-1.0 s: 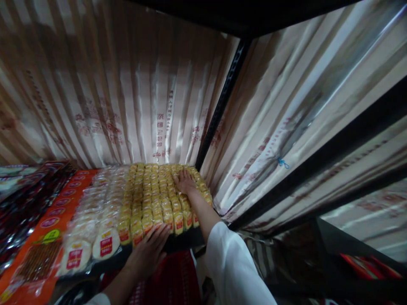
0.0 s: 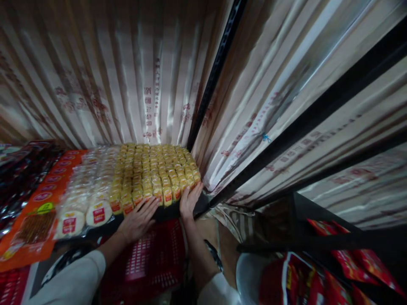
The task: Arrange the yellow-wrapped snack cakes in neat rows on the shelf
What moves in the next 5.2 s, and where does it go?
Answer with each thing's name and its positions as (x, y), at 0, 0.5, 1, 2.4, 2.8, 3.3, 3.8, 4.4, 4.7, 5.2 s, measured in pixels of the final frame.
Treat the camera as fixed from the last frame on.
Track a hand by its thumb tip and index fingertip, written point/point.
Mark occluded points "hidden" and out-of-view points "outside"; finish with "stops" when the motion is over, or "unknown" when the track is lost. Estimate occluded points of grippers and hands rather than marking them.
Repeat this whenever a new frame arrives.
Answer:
yellow-wrapped snack cakes: (153, 175) (153, 176) (153, 175) (156, 174) (155, 174) (153, 175) (147, 176) (143, 182) (141, 182) (139, 178)
left hand: (156, 219)/(160, 204) (155, 221)/(161, 205) (168, 194)/(171, 180) (165, 219)/(172, 208) (166, 213)/(171, 201) (141, 219)/(148, 202) (123, 231)/(131, 213) (110, 254)/(124, 232) (106, 252)/(120, 234) (113, 231)/(126, 215)
right hand: (190, 187)/(199, 182) (188, 184)/(198, 180) (190, 183)/(199, 180) (196, 184)/(199, 178) (196, 186)/(198, 180) (178, 197)/(180, 187) (141, 215)/(139, 203) (139, 249)/(135, 234) (129, 237)/(122, 223) (132, 221)/(123, 208)

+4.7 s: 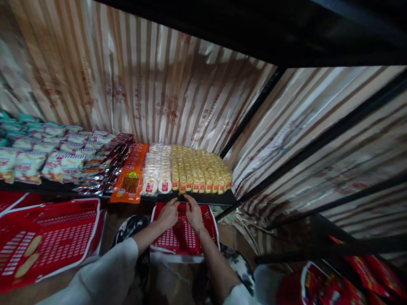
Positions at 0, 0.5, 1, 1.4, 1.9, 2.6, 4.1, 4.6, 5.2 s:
left hand: (173, 209)/(179, 202) (176, 198)/(182, 192) (185, 197)/(188, 195) (184, 192)/(186, 192) (185, 189)/(184, 191) (185, 187)/(184, 190) (199, 201)/(202, 195) stops
right hand: (188, 204)/(182, 195) (187, 196)/(181, 187) (184, 177)/(181, 170) (170, 169)/(171, 163) (174, 165)/(175, 159) (177, 159)/(180, 154) (217, 192)/(219, 184) (213, 174)/(213, 168) (219, 171)/(221, 165)

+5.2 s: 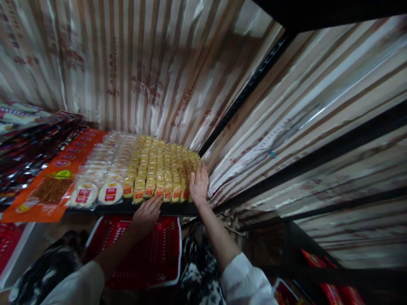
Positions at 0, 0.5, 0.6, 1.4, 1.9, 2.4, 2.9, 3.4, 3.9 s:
left hand: (158, 211)/(162, 203) (159, 211)/(163, 203) (159, 211)/(163, 203) (135, 207)/(138, 196) (132, 200)/(129, 189) (134, 197)/(136, 187) stops
right hand: (191, 175)/(196, 166) (192, 198)/(199, 189) (195, 196)/(203, 187) (140, 165)/(143, 155) (138, 161)/(143, 152) (140, 158)/(144, 150) (137, 150)/(142, 142) (137, 143)/(142, 138) (142, 139)/(149, 136)

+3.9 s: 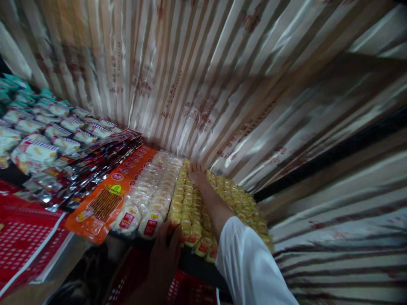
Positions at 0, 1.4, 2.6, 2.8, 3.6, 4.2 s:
right hand: (188, 166)/(193, 162) (194, 182)/(199, 176) (202, 178)/(208, 172) (208, 182)/(213, 178) (182, 184)/(185, 174) (189, 193)/(193, 184)

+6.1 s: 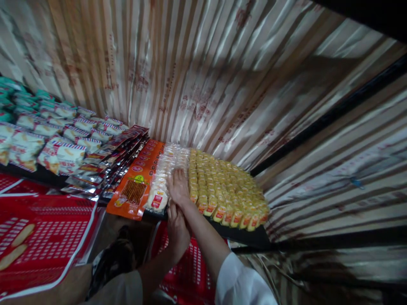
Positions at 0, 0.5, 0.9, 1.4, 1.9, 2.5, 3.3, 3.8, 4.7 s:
right hand: (169, 176)/(175, 170) (160, 174)/(163, 166) (165, 172)/(168, 165) (160, 157)/(163, 153) (160, 153)/(162, 149) (162, 150)/(162, 146) (191, 221)/(188, 205) (204, 229)/(204, 216) (204, 216)/(206, 206)

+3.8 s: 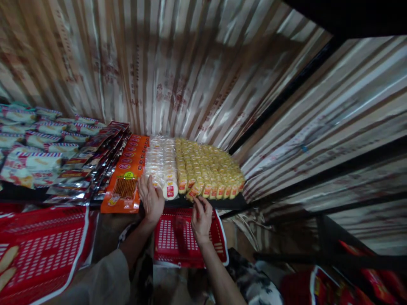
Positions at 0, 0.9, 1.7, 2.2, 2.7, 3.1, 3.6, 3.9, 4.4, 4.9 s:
left hand: (159, 188)/(153, 176) (175, 199)/(183, 191) (170, 198)/(179, 192) (139, 173)/(145, 169) (141, 163)/(147, 162) unknown
right hand: (196, 206)/(194, 196) (194, 195)/(195, 187) (192, 195)/(189, 193) (155, 190)/(153, 179) (150, 184)/(150, 173) (151, 184)/(151, 173) (154, 183)/(154, 173) stops

